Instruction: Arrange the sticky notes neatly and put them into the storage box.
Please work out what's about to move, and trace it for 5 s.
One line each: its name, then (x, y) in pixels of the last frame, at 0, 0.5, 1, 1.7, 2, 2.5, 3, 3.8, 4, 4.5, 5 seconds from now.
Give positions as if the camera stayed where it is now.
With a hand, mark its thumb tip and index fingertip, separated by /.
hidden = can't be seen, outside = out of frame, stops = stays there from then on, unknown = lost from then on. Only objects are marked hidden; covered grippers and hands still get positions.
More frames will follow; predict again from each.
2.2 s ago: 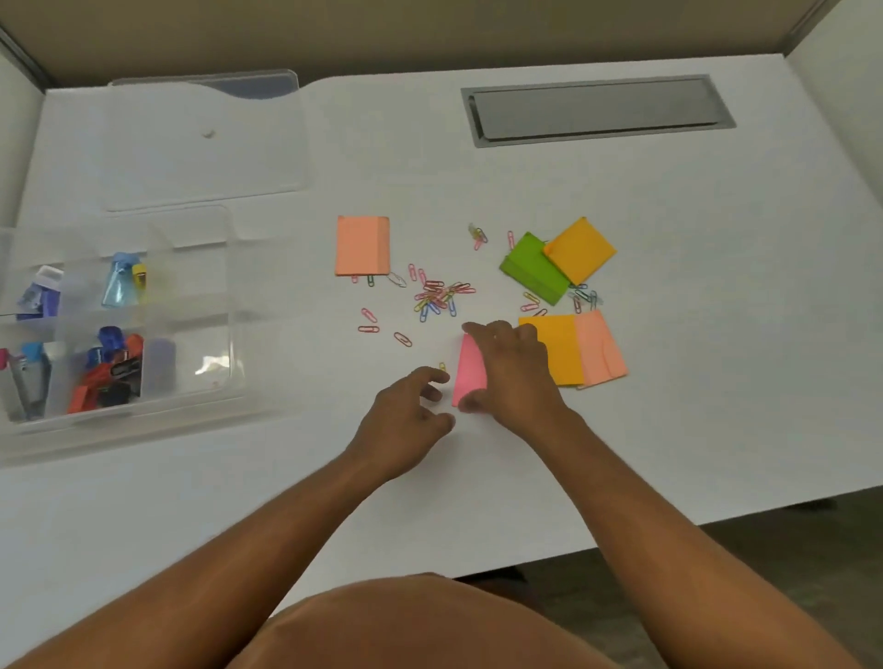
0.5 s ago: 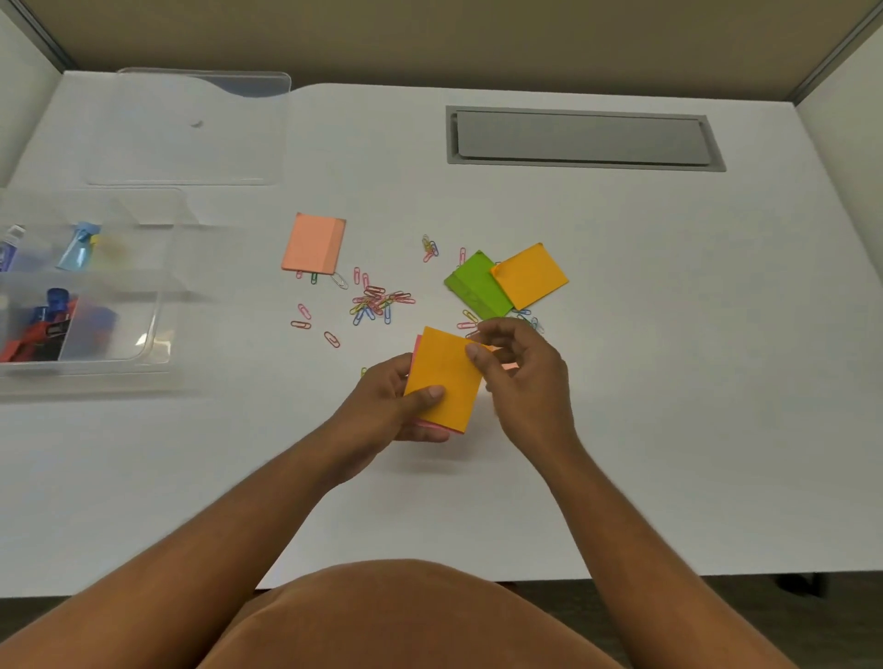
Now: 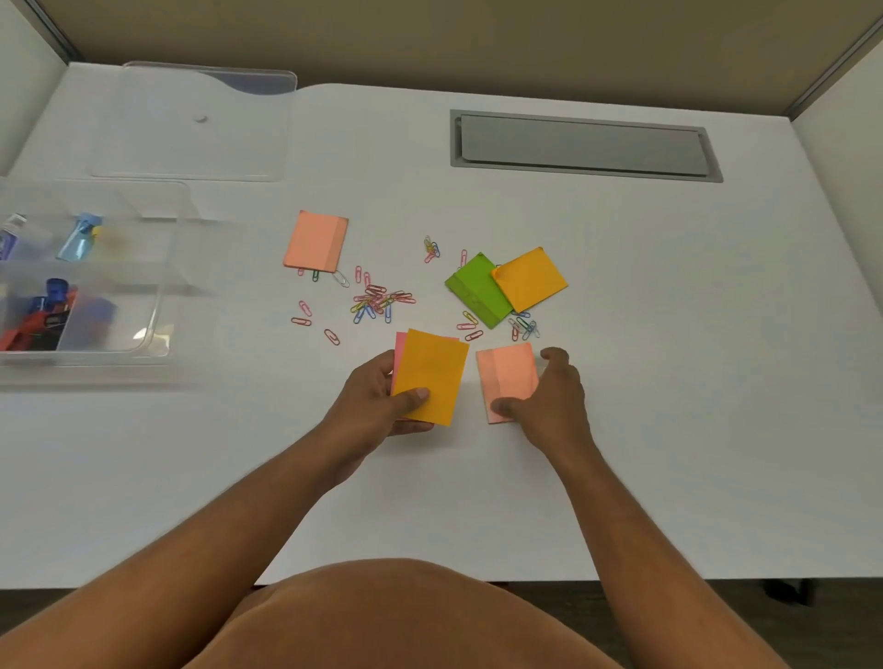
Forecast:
orange sticky note pad: (430, 377) (411, 366) (411, 351) hidden hidden hidden hidden hidden hidden hidden hidden
peach sticky note pad: (508, 381) (462, 366) (385, 360) (350, 353) (350, 354) (355, 410) hidden hidden hidden hidden hidden
orange sticky note pad: (530, 279) (530, 279) (519, 274) (522, 274) (420, 309) (357, 364) (334, 364) (226, 305) (205, 289) (194, 261) (189, 255)
green sticky note pad: (479, 290) (479, 290) (479, 290) (479, 290) (479, 290) (449, 289) (462, 285) (230, 316) (205, 296) (174, 292) (159, 286)
peach sticky note pad: (316, 241) (316, 241) (316, 241) (316, 241) (316, 241) (316, 241) (316, 241) (316, 241) (316, 241) (314, 236) (300, 229)
left hand: (428, 386)/(422, 349) (405, 366)/(418, 349) (379, 352)/(384, 339) (345, 346)/(349, 331) (339, 342)/(349, 327) (344, 356)/(342, 340) (319, 359)/(317, 343) (219, 301)/(236, 295) (201, 292)/(205, 278) (170, 285)/(182, 272) (167, 281)/(162, 262)
right hand: (493, 405)/(540, 359) (485, 375)/(486, 370) (503, 291)/(523, 273) (520, 266)/(540, 246) (412, 280)/(418, 264) (423, 289)/(432, 276) (444, 311)/(479, 267) (239, 297)/(243, 267) (268, 235)/(267, 227) (295, 259)/(330, 213) (295, 206)/(294, 186)

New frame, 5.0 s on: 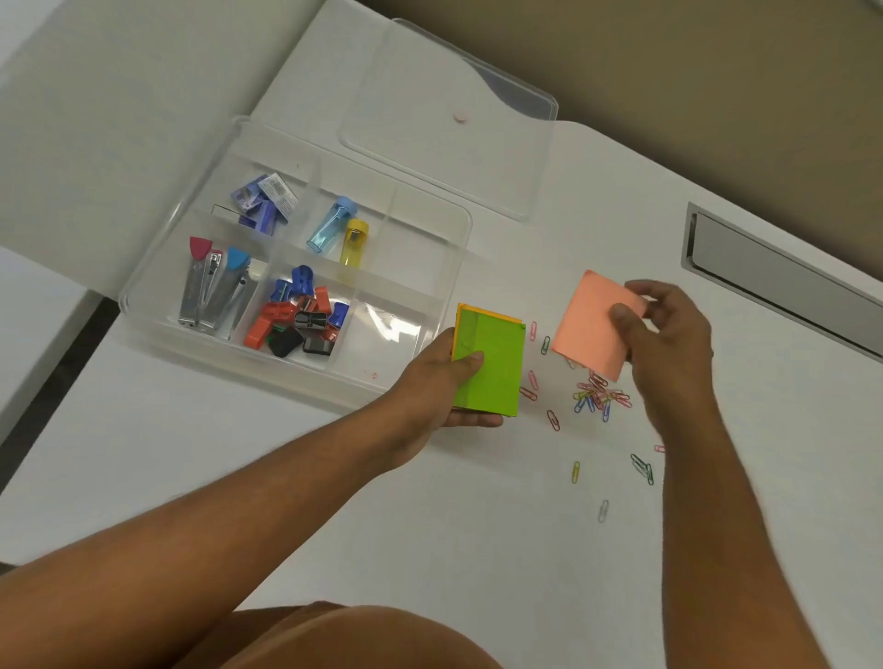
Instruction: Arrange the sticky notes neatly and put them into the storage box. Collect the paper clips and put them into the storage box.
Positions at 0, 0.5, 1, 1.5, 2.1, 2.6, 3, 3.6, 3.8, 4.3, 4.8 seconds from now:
pink sticky note pad: hidden hidden (465, 355) (430, 347) hidden hidden hidden hidden hidden hidden hidden
orange sticky note pad: (480, 310) (479, 327) (477, 345) (450, 325) hidden hidden hidden hidden hidden hidden hidden
green sticky note pad: (488, 363) (479, 430) (477, 353) (450, 328) (434, 274) (425, 244) (448, 243) hidden hidden hidden hidden
peach sticky note pad: (597, 324) (503, 372) (495, 356) (475, 327) (418, 233) (404, 247) (412, 252) stops
colorful paper clips: (597, 396) (597, 396) (597, 396) (597, 396) (597, 396) (597, 396) (597, 396) (597, 396) (659, 427) (629, 409) (603, 430)
left hand: (482, 350)/(493, 334) (493, 339)/(534, 363) (481, 321)/(509, 328) (463, 286)/(497, 297) (370, 260)/(372, 239) (371, 283)/(358, 242) (463, 357)/(479, 331) (566, 441)/(543, 384) (584, 465)/(575, 413) (609, 430)/(592, 394) (565, 446)/(571, 434)
right hand: (617, 309)/(625, 289) (539, 353)/(539, 337) (439, 414)/(517, 275) (428, 386)/(463, 267) (413, 288)/(428, 199) (401, 288)/(424, 169) (528, 356)/(531, 334) (618, 437)/(655, 422) (610, 443)/(626, 413) (624, 401)/(621, 367) (626, 451)/(609, 438)

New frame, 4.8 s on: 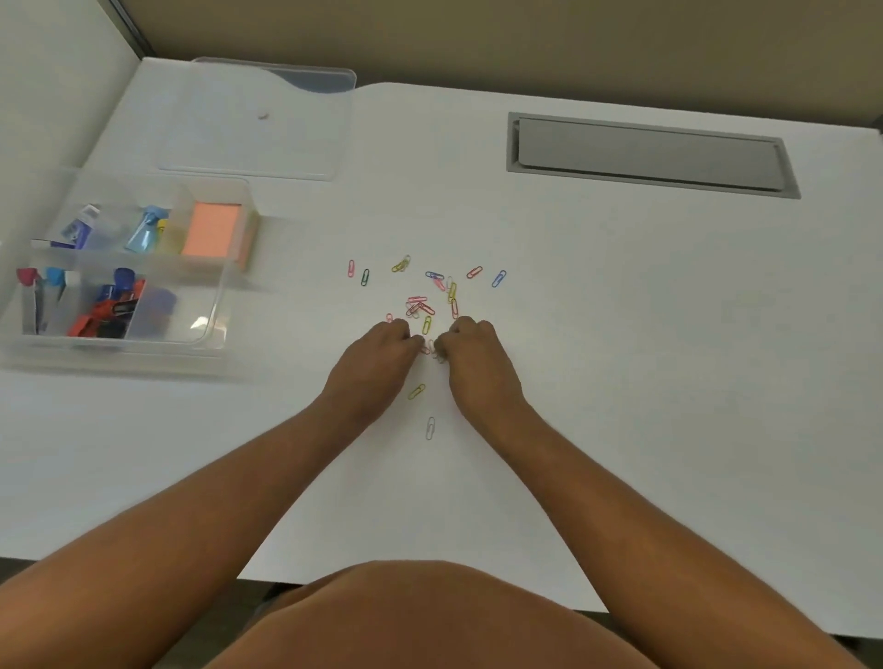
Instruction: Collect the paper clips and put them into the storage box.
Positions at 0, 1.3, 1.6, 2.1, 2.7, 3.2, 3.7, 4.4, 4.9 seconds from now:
colorful paper clips: (428, 335) (216, 298) (204, 297) (204, 297) (420, 317) (419, 350) (414, 357) (162, 292) (141, 306)
left hand: (402, 362)/(408, 350) (145, 287)/(158, 277) (155, 304)/(176, 282) (326, 424)/(348, 399) (399, 357)/(397, 325) (388, 391)/(397, 389) (372, 360)/(368, 351) (146, 296)/(143, 284) (147, 281)/(164, 262)
right hand: (458, 349)/(444, 343) (175, 257)/(170, 267) (228, 283)/(220, 265) (392, 405)/(398, 382) (409, 309)/(427, 283) (438, 369)/(427, 373) (440, 344)/(439, 335) (179, 297)/(180, 287) (257, 304)/(248, 282)

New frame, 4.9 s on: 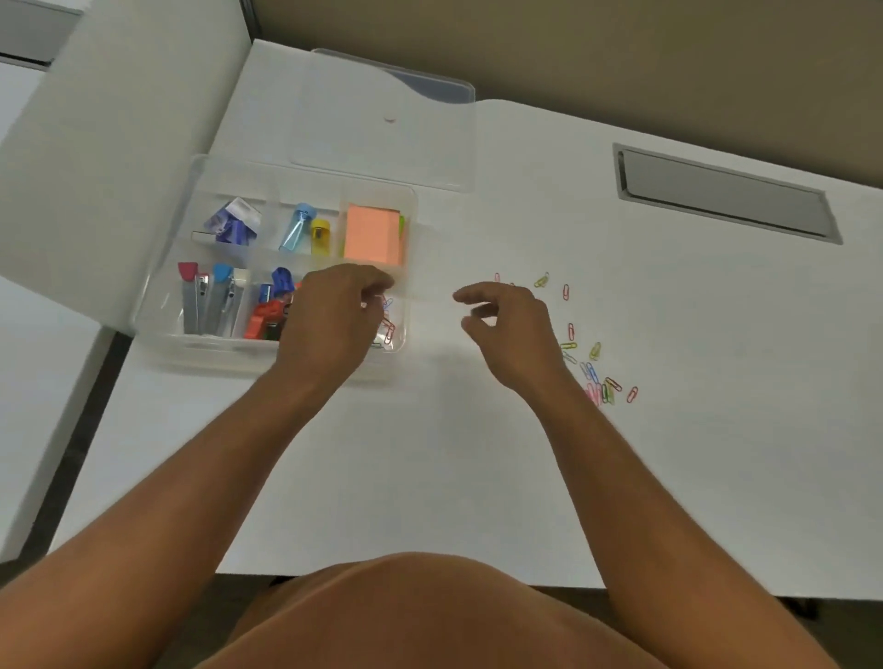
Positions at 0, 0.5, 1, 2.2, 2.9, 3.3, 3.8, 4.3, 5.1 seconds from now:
colorful paper clips: (386, 320) (386, 320) (563, 341) (569, 366) (369, 316) (364, 316) (541, 362) (533, 366) (551, 375)
left hand: (372, 291)/(382, 272) (502, 402)/(511, 381) (562, 353)/(532, 305) (534, 355)/(523, 348) (349, 302)/(352, 287) (451, 387)/(457, 379) (541, 411)/(524, 382) (546, 414)/(550, 389) (524, 385)/(536, 378)
right hand: (473, 319)/(459, 296) (565, 387)/(570, 365) (548, 325)/(548, 286) (572, 363)/(565, 352) (396, 309)/(373, 296) (538, 374)/(547, 341) (558, 353)/(544, 342) (545, 366)/(525, 333) (573, 377)/(580, 391)

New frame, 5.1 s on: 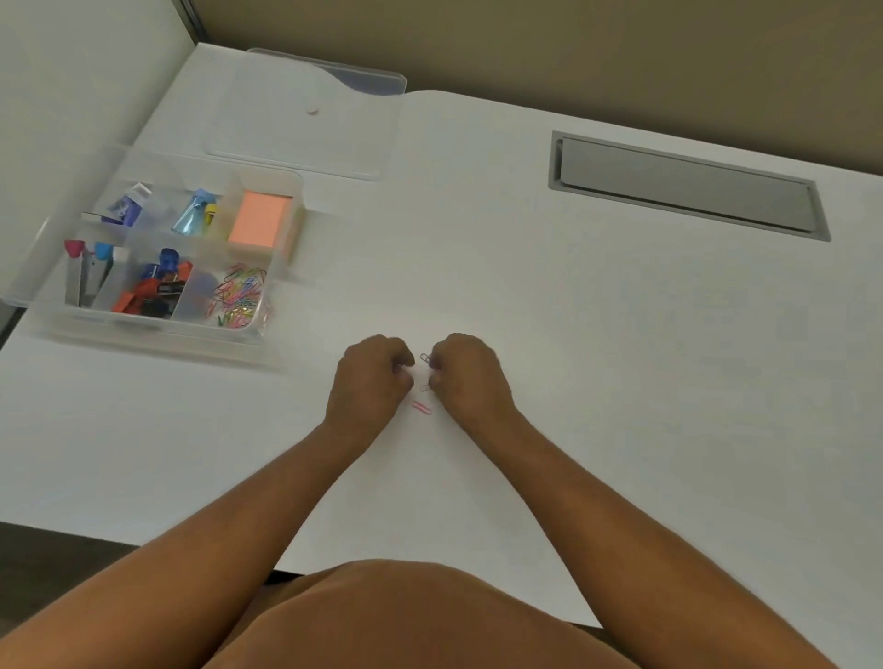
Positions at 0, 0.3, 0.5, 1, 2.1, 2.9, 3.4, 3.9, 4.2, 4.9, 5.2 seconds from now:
colorful paper clips: (424, 366) (407, 353) (351, 332) (217, 292) (233, 295) (419, 392) (336, 330) (231, 284) (240, 294) (240, 294) (425, 376)
left hand: (393, 374)/(408, 368) (373, 350)/(374, 338) (312, 329)/(306, 315) (185, 265)/(202, 253) (416, 403)/(417, 343) (389, 390)/(397, 389) (302, 332)/(284, 319) (178, 257)/(188, 249) (266, 333)/(278, 329) (384, 378)/(379, 377) (351, 394)/(367, 391)
right hand: (447, 369)/(448, 384) (432, 359)/(432, 350) (376, 347)/(376, 335) (229, 275)/(216, 268) (416, 394)/(446, 333) (433, 382)/(425, 378) (352, 332)/(349, 322) (228, 266)/(211, 267) (343, 309)/(328, 296) (425, 403)/(421, 402) (428, 381)/(420, 372)

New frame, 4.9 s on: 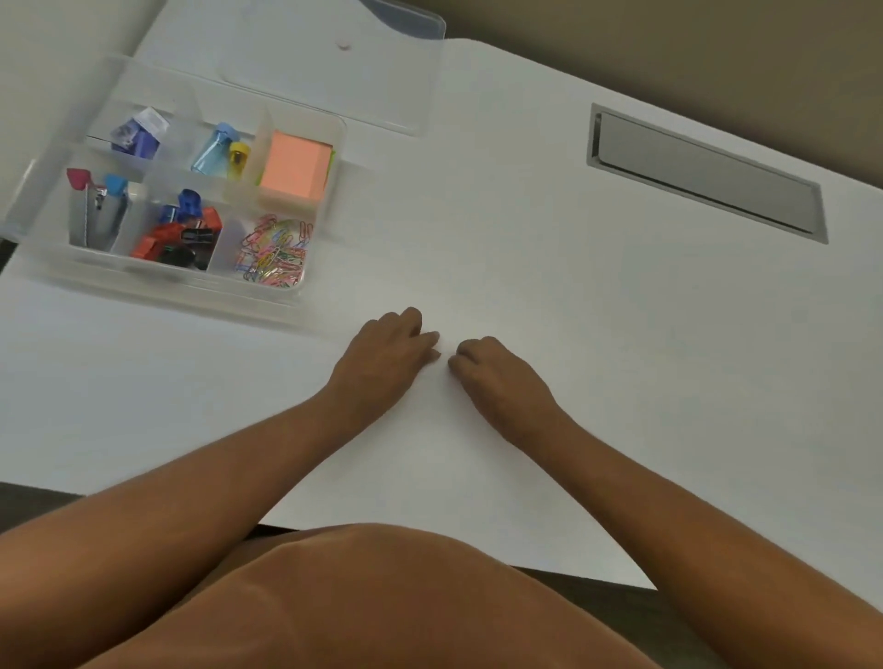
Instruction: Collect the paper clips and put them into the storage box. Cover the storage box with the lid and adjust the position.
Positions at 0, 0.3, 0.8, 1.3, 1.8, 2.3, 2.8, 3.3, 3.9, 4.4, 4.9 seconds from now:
colorful paper clips: (275, 251) (460, 347) (445, 320) (272, 255) stops
clear plastic lid: (339, 52) (339, 52) (339, 52) (339, 52) (339, 52) (341, 47) outside (279, 64) (221, 193) (240, 217) (241, 222)
left hand: (427, 348)/(418, 346) (391, 362)/(412, 361) (405, 333)/(406, 321) (236, 233)/(237, 219) (182, 169)/(188, 161) (246, 31)/(228, 24) outside outside (65, 110)/(38, 72) (97, 150)/(64, 123) (77, 164)/(67, 126)
right hand: (469, 375)/(463, 373) (475, 354)/(466, 344) (451, 326)/(443, 319) (268, 231)/(268, 207) (294, 173)/(290, 169) (385, 91)/(425, 97) (419, 49)/(437, 63) outside (285, 196)/(331, 170) (319, 201)/(358, 176) (311, 211)/(360, 178)

